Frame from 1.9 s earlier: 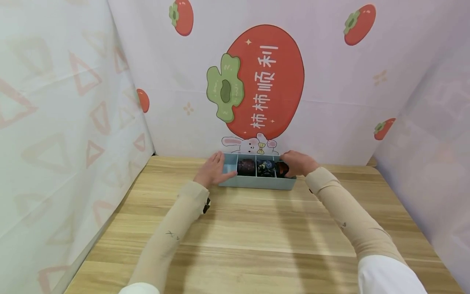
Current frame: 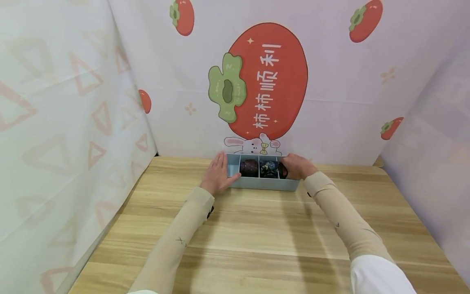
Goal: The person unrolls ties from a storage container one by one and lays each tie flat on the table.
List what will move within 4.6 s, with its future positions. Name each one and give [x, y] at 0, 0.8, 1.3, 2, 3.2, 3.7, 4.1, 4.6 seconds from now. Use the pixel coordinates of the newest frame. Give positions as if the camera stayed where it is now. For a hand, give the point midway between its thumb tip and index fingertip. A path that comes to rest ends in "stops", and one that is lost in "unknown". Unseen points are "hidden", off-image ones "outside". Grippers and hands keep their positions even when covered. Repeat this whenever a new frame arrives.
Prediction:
dark tie with red-orange flowers: [283, 171] [284, 169] [288, 162] [288, 165] [264, 211] [258, 215] stops
right hand: [285, 173] [288, 173] [293, 165] [292, 169] [269, 208] [260, 215] stops

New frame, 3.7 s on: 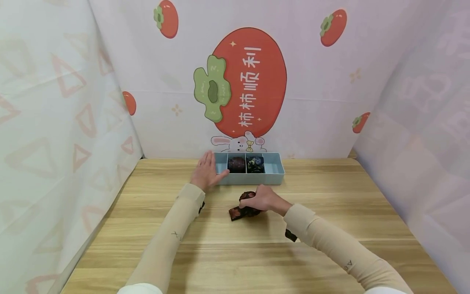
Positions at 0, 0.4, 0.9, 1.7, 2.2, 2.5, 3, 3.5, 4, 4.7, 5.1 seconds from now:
dark tie with red-orange flowers: [247, 207] [246, 209] [247, 208] [252, 206] [254, 207] [257, 207] [255, 208] [256, 208] [257, 208] stops
right hand: [249, 207] [248, 207] [249, 207] [258, 203] [263, 203] [259, 196] [257, 198] [265, 199] [268, 198] [271, 200] [281, 199]

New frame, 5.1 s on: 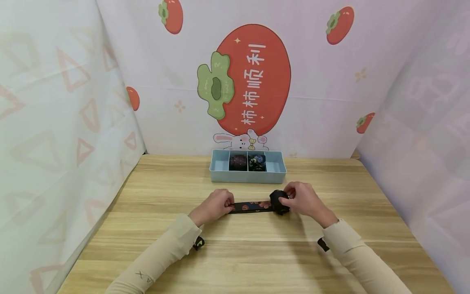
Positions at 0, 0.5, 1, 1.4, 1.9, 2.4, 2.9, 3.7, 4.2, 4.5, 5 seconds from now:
right hand: [282, 198] [271, 199] [280, 199] [281, 198] [274, 198] [289, 198] [294, 197] [298, 199] [306, 198] [299, 198] [302, 200]

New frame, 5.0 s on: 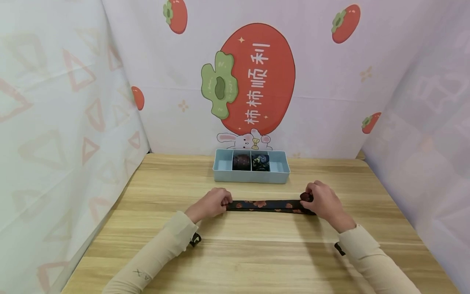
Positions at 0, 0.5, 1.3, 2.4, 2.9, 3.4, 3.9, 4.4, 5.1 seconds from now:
left hand: [228, 207] [225, 207] [222, 206] [218, 206] [214, 207] [214, 207] [210, 207] stops
right hand: [306, 200] [312, 200] [313, 202] [314, 202] [318, 202] [311, 202] [323, 202] [316, 202] [328, 203]

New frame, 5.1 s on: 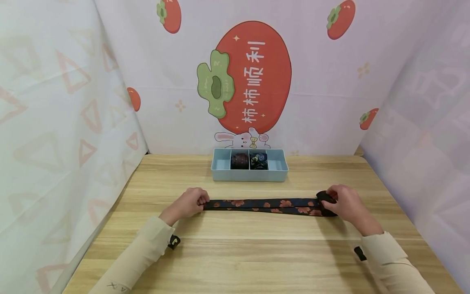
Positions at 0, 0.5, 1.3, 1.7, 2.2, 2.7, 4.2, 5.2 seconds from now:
left hand: [205, 206] [205, 207] [199, 207] [199, 207] [195, 207] [194, 207] [186, 207] [179, 208]

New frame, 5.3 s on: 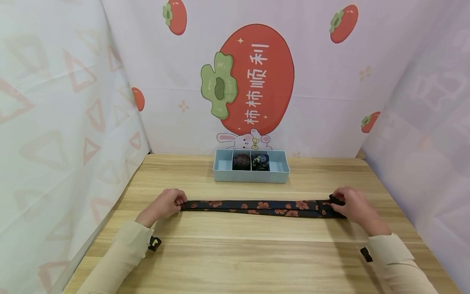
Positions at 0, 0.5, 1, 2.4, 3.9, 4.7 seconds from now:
dark tie with red-orange flowers: [264, 207] [266, 207] [266, 207] [269, 208] [268, 200] [265, 194]
left hand: [181, 207] [177, 205] [177, 206] [170, 205] [169, 194] [169, 186]
right hand: [335, 203] [349, 203] [344, 201] [360, 202] [365, 201] [357, 192]

